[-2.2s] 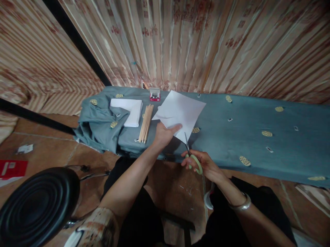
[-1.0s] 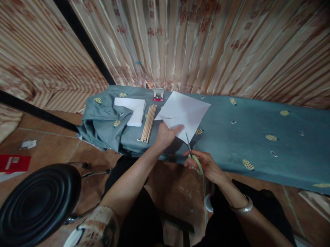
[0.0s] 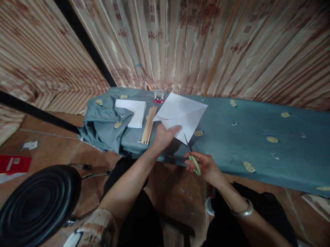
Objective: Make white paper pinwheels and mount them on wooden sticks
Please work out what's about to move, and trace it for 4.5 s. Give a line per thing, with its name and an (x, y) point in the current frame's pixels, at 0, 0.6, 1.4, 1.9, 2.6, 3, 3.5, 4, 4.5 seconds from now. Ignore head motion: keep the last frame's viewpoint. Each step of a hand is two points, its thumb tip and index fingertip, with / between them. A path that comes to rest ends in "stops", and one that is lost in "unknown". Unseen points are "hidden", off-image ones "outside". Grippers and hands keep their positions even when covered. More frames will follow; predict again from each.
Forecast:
white square paper with diagonal slits: (181, 117) (185, 119) (189, 122) (191, 124) (191, 124) (190, 124) (184, 119) (204, 137) (207, 144)
green-handled scissors: (191, 156) (193, 155) (194, 154) (195, 153) (195, 153) (195, 153) (202, 158) (245, 141) (241, 142)
left hand: (182, 127)/(178, 124) (185, 131)/(180, 129) (189, 134)/(184, 132) (190, 136)/(185, 134) (190, 137)/(185, 134) (190, 137)/(185, 133) (186, 131)/(179, 124) (191, 143)/(190, 144) (194, 148)/(191, 149)
right hand: (183, 162)/(185, 159) (185, 161)/(187, 158) (186, 159)/(186, 158) (187, 158)/(186, 157) (187, 157)/(186, 158) (186, 157)/(187, 158) (195, 166)/(195, 162) (243, 142)/(229, 140) (228, 145)/(225, 140)

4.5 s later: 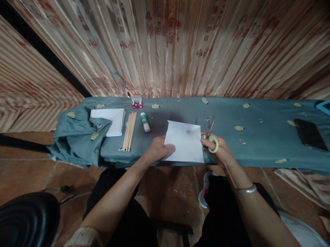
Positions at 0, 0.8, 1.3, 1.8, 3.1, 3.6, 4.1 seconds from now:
white square paper with diagonal slits: (184, 142) (177, 129) (160, 119) (166, 122) (166, 121) (164, 120) (168, 122)
green-handled scissors: (210, 136) (202, 132) (183, 158) (183, 157) (182, 155) stops
left hand: (173, 147)/(171, 149) (174, 130)/(172, 127) (154, 122)/(153, 118) (160, 124)/(159, 122) (158, 125)/(159, 121) (157, 125)/(158, 121) (161, 125)/(161, 123)
right hand: (199, 139)/(199, 135) (190, 135)/(192, 133) (179, 164)/(176, 162) (179, 162)/(175, 161) (176, 162)/(175, 161) stops

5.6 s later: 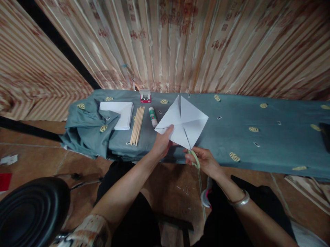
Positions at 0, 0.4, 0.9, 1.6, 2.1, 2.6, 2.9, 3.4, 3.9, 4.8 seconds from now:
white square paper with diagonal slits: (181, 123) (182, 123) (170, 117) (187, 149) (186, 135) (171, 120) (172, 120) (174, 121) stops
green-handled scissors: (191, 150) (191, 149) (195, 159) (212, 141) (209, 135) (193, 155) (188, 160) (188, 157) stops
left hand: (175, 125)/(174, 121) (175, 125)/(175, 122) (164, 119)/(161, 114) (182, 139)/(180, 139) (192, 143)/(187, 132) (175, 129)/(168, 119) (175, 129)/(168, 119) (176, 131)/(171, 121) (177, 132)/(172, 122) (177, 133)/(172, 124)
right hand: (183, 155)/(183, 154) (183, 154)/(184, 155) (189, 166)/(189, 165) (201, 150)/(201, 141) (196, 140)/(200, 135) (188, 160)/(185, 158) (184, 167)/(182, 167) (183, 161)/(180, 163) (182, 161)/(180, 163) (180, 163)/(181, 163)

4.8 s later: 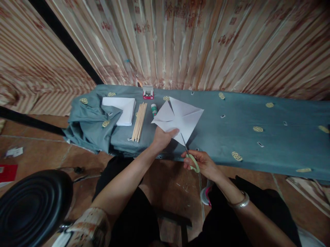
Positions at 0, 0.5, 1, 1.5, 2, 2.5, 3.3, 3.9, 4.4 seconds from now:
white square paper with diagonal slits: (177, 119) (178, 120) (181, 123) (183, 124) (182, 124) (183, 126) (183, 126) (180, 124) (188, 128)
green-handled scissors: (188, 154) (188, 153) (189, 152) (190, 152) (190, 151) (190, 151) (190, 151) (190, 154) (226, 138)
left hand: (179, 130)/(174, 121) (180, 131)/(175, 121) (183, 133)/(177, 125) (184, 135)/(178, 123) (184, 135)/(179, 125) (184, 137)/(180, 128) (184, 137)/(180, 128) (183, 134)/(177, 124) (192, 136)/(187, 128)
right hand: (182, 160)/(183, 160) (182, 159)/(182, 159) (182, 159)/(183, 158) (182, 158)/(183, 158) (182, 158)/(182, 158) (181, 157)/(182, 158) (182, 157)/(183, 159) (181, 162)/(182, 159) (223, 145)/(230, 138)

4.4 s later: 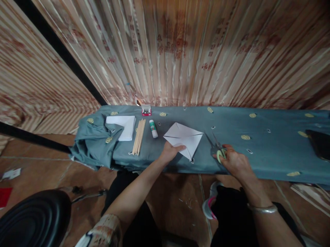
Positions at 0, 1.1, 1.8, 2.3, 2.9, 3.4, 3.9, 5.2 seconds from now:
green-handled scissors: (219, 148) (219, 139) (216, 144) stops
green and white glue stick: (153, 128) (154, 126) (169, 135) (182, 142) (192, 138) (198, 128) (189, 130) (185, 131)
white glue stick cap: (155, 134) (154, 135) (158, 140) (170, 145) (155, 137) stops
left hand: (187, 148)/(182, 141) (157, 137)/(158, 129) (166, 142)/(164, 136) (176, 150)/(173, 143) (155, 140)/(158, 133) (162, 142)/(166, 133) (186, 160)/(187, 146) (186, 160)/(187, 148)
right hand: (216, 154)/(222, 147) (218, 143)/(224, 142) (216, 143)/(220, 147) (184, 144)/(182, 142) (199, 137)/(195, 140) (201, 126)/(200, 132) (189, 129)/(193, 132) (183, 133)/(189, 133)

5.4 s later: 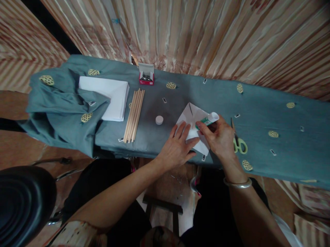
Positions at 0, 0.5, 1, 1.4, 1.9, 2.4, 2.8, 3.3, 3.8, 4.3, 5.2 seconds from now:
green and white glue stick: (206, 121) (208, 125) (210, 125) (210, 122) (208, 121) (210, 125) (232, 125) (203, 133) (195, 135) (194, 138) (160, 117)
white glue stick cap: (159, 120) (159, 120) (159, 120) (159, 120) (159, 120) (159, 120) (159, 120) (158, 120) (171, 129) (174, 132) (148, 121)
left hand: (195, 155)/(199, 139) (195, 156)/(198, 139) (195, 156)/(198, 139) (195, 155)/(198, 140) (196, 156)/(198, 139) (195, 155)/(198, 140) (193, 150)/(198, 135) (160, 125)/(162, 115) (174, 135)/(171, 125) (177, 139)/(174, 128) (151, 123)/(153, 116)
right hand: (197, 123)/(204, 123) (199, 128)/(205, 128) (202, 128)/(206, 126) (201, 125)/(206, 124) (198, 124)/(203, 122) (201, 129)/(206, 126) (241, 120)/(233, 123) (208, 134)/(205, 129) (199, 139)/(197, 131) (196, 140)/(193, 134) (210, 141)/(207, 137)

